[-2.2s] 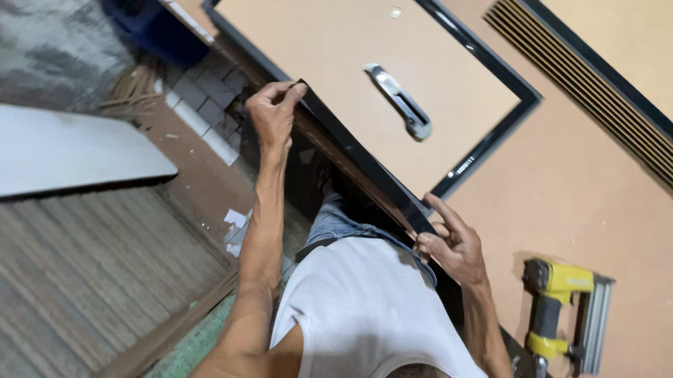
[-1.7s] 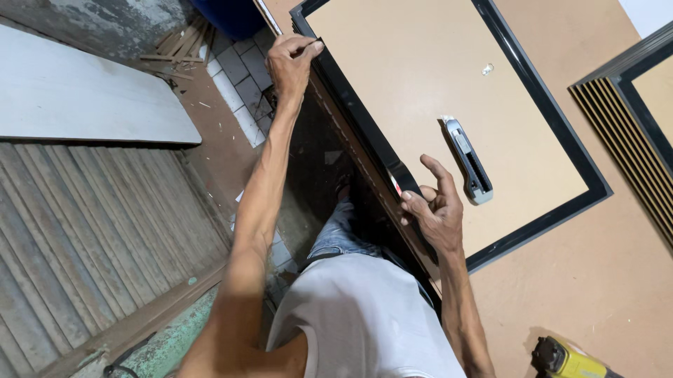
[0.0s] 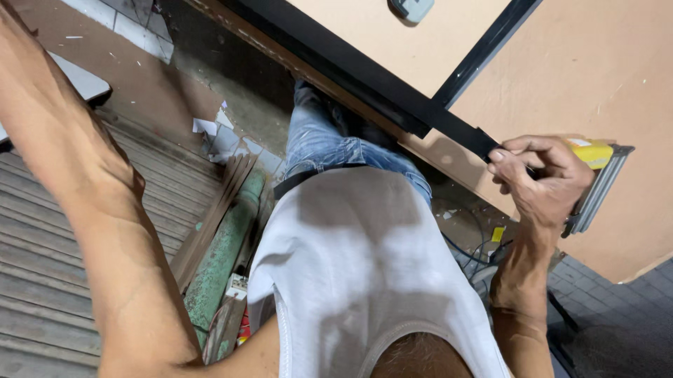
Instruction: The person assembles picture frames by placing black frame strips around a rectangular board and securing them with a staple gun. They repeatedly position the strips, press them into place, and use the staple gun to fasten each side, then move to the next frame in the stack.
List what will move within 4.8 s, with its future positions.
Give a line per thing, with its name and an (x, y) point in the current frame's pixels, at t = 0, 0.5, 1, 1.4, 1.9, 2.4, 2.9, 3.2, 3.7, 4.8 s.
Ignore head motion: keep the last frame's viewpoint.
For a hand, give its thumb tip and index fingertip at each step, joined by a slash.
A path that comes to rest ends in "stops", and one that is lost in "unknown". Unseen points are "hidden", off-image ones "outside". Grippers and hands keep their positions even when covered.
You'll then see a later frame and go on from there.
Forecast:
black tape roll: (498, 158) (461, 149) (441, 133) (445, 134) (445, 143) (423, 142) (420, 134) (419, 132) (421, 133) (480, 109)
gray and black utility knife: (409, 7) (409, 7) (409, 7) (409, 7) (409, 7) outside outside (388, 63) (393, 149) outside
black picture frame with tan backing: (394, 37) (394, 37) (394, 37) (394, 37) (394, 37) (394, 37) (394, 37) (394, 37) (394, 37) outside
right hand: (496, 147)/(506, 142) (457, 142)/(465, 136) (434, 127)/(440, 122) (439, 128)/(445, 122) (443, 130)/(435, 114) (421, 135)/(410, 139) (418, 122)/(407, 131) (415, 122)/(409, 133) (415, 123)/(412, 138) (453, 88)/(477, 100)

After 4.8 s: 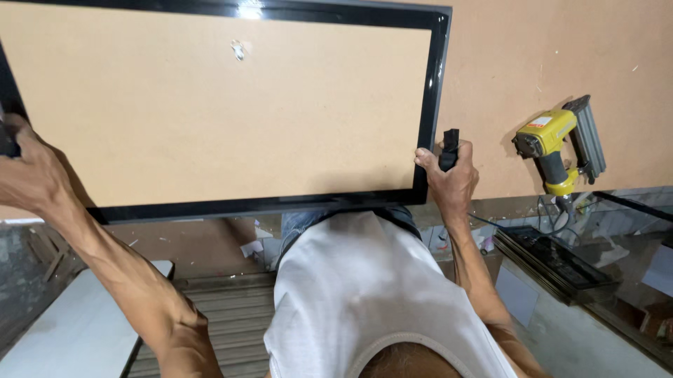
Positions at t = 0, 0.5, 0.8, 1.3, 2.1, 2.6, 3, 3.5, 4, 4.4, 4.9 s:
black tape roll: (449, 153) (494, 139) outside outside (361, 85) (386, 28) (375, 30) (453, 23) (462, 44) (443, 42) (441, 31)
gray and black utility knife: (6, 139) outside outside outside (282, 130) stops
black picture frame with tan backing: (223, 110) (257, 82) outside outside outside stops
left hand: (16, 130)/(17, 131) (39, 99)/(28, 95) outside outside (261, 44)/(263, 44) outside outside (103, 43)/(1, 3) (92, 42)/(3, 10) (150, 48)/(50, 1) (430, 109)/(418, 31)
right hand: (420, 151)/(442, 148) (464, 130)/(489, 127) outside outside (353, 101)/(338, 48) (398, 26)/outside (388, 31)/outside (463, 13)/outside (463, 37)/(466, 26) (440, 35)/(440, 27) (430, 29)/(431, 27)

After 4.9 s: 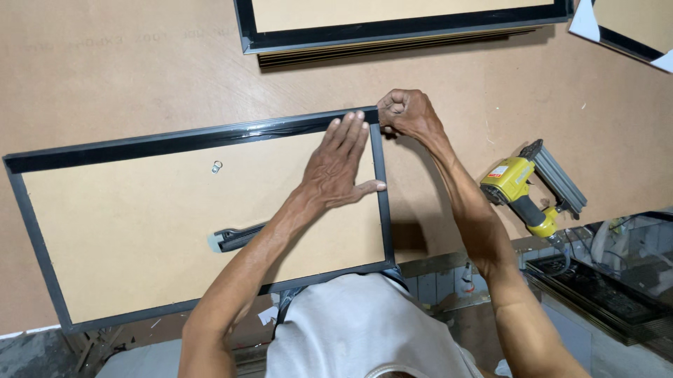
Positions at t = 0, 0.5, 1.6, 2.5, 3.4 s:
black tape roll: (389, 113) (392, 108) (393, 111) (375, 114) (385, 224)
gray and black utility knife: (244, 237) (244, 237) (283, 201) (360, 147) (279, 220)
left hand: (385, 185)/(363, 122) (366, 171)/(358, 119) (281, 212)/(267, 184) (356, 163)/(350, 123) (385, 195)/(382, 189)
right hand: (379, 113)/(380, 111) (383, 103)/(382, 104) (385, 106)/(377, 108) (380, 100)/(378, 103) (379, 222)/(374, 204)

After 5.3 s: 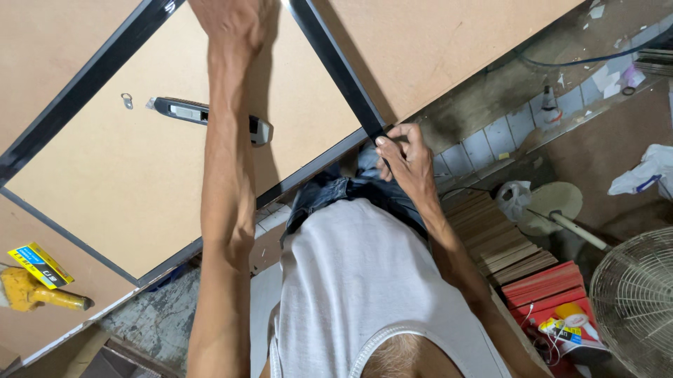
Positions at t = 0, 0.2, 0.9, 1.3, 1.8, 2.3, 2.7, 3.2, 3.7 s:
black tape roll: (387, 153) (389, 149) (392, 153) (385, 152) (384, 142) (381, 136) (464, 147) (307, 206) (150, 260)
gray and black utility knife: (206, 118) (206, 118) (206, 118) (218, 113) (350, 143) (346, 112) (360, 111) (137, 194) (126, 247)
right hand: (380, 142)/(391, 135) (376, 137)/(387, 128) (383, 139)/(380, 141) (383, 129)/(378, 138) (381, 131)/(375, 142) (375, 122)/(371, 135) (457, 144)/(451, 142) (308, 206)/(297, 191) (136, 260)/(141, 247)

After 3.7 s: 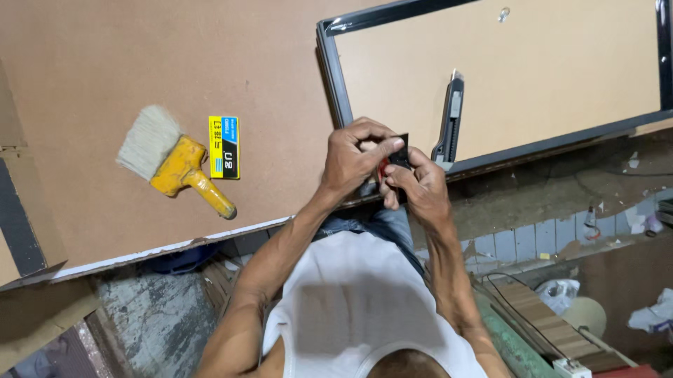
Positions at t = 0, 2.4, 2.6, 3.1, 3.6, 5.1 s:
black tape roll: (395, 172) (377, 224) (375, 225) (373, 224) (371, 222) (450, 238)
gray and black utility knife: (450, 121) (450, 121) (450, 121) (450, 121) (450, 121) (336, 146)
black picture frame with tan backing: (505, 84) (505, 84) (505, 84) (505, 84) (505, 84) (478, 110)
left hand: (396, 142)/(393, 137) (343, 117)/(360, 108) (361, 193)/(379, 189) (354, 134)/(359, 88) (451, 96)/(448, 64) (356, 170)/(322, 113)
right hand: (389, 165)/(384, 159) (377, 207)/(383, 208) (377, 208)/(384, 209) (373, 210)/(379, 207) (365, 208)/(372, 209) (449, 234)/(451, 225)

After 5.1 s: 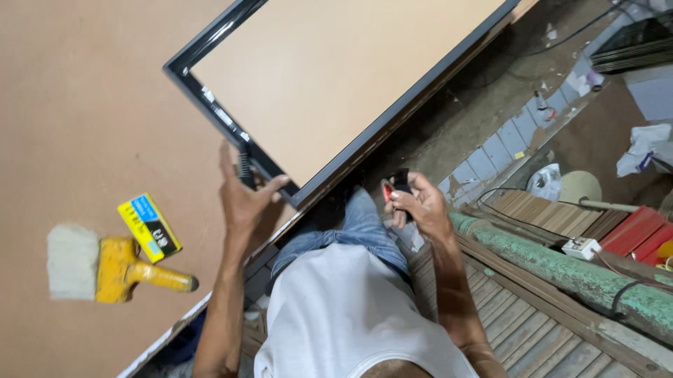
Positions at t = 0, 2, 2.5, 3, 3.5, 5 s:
black tape roll: (397, 193) outside outside outside outside (435, 46)
gray and black utility knife: (245, 168) hidden (383, 37) outside outside outside
black picture frame with tan backing: (342, 73) outside stops
left hand: (284, 176)/(224, 142) (293, 62)/(273, 69) (371, 42)/(342, 49) outside outside unknown
right hand: (395, 191)/(393, 181) outside outside outside outside (441, 43)/(403, 35)

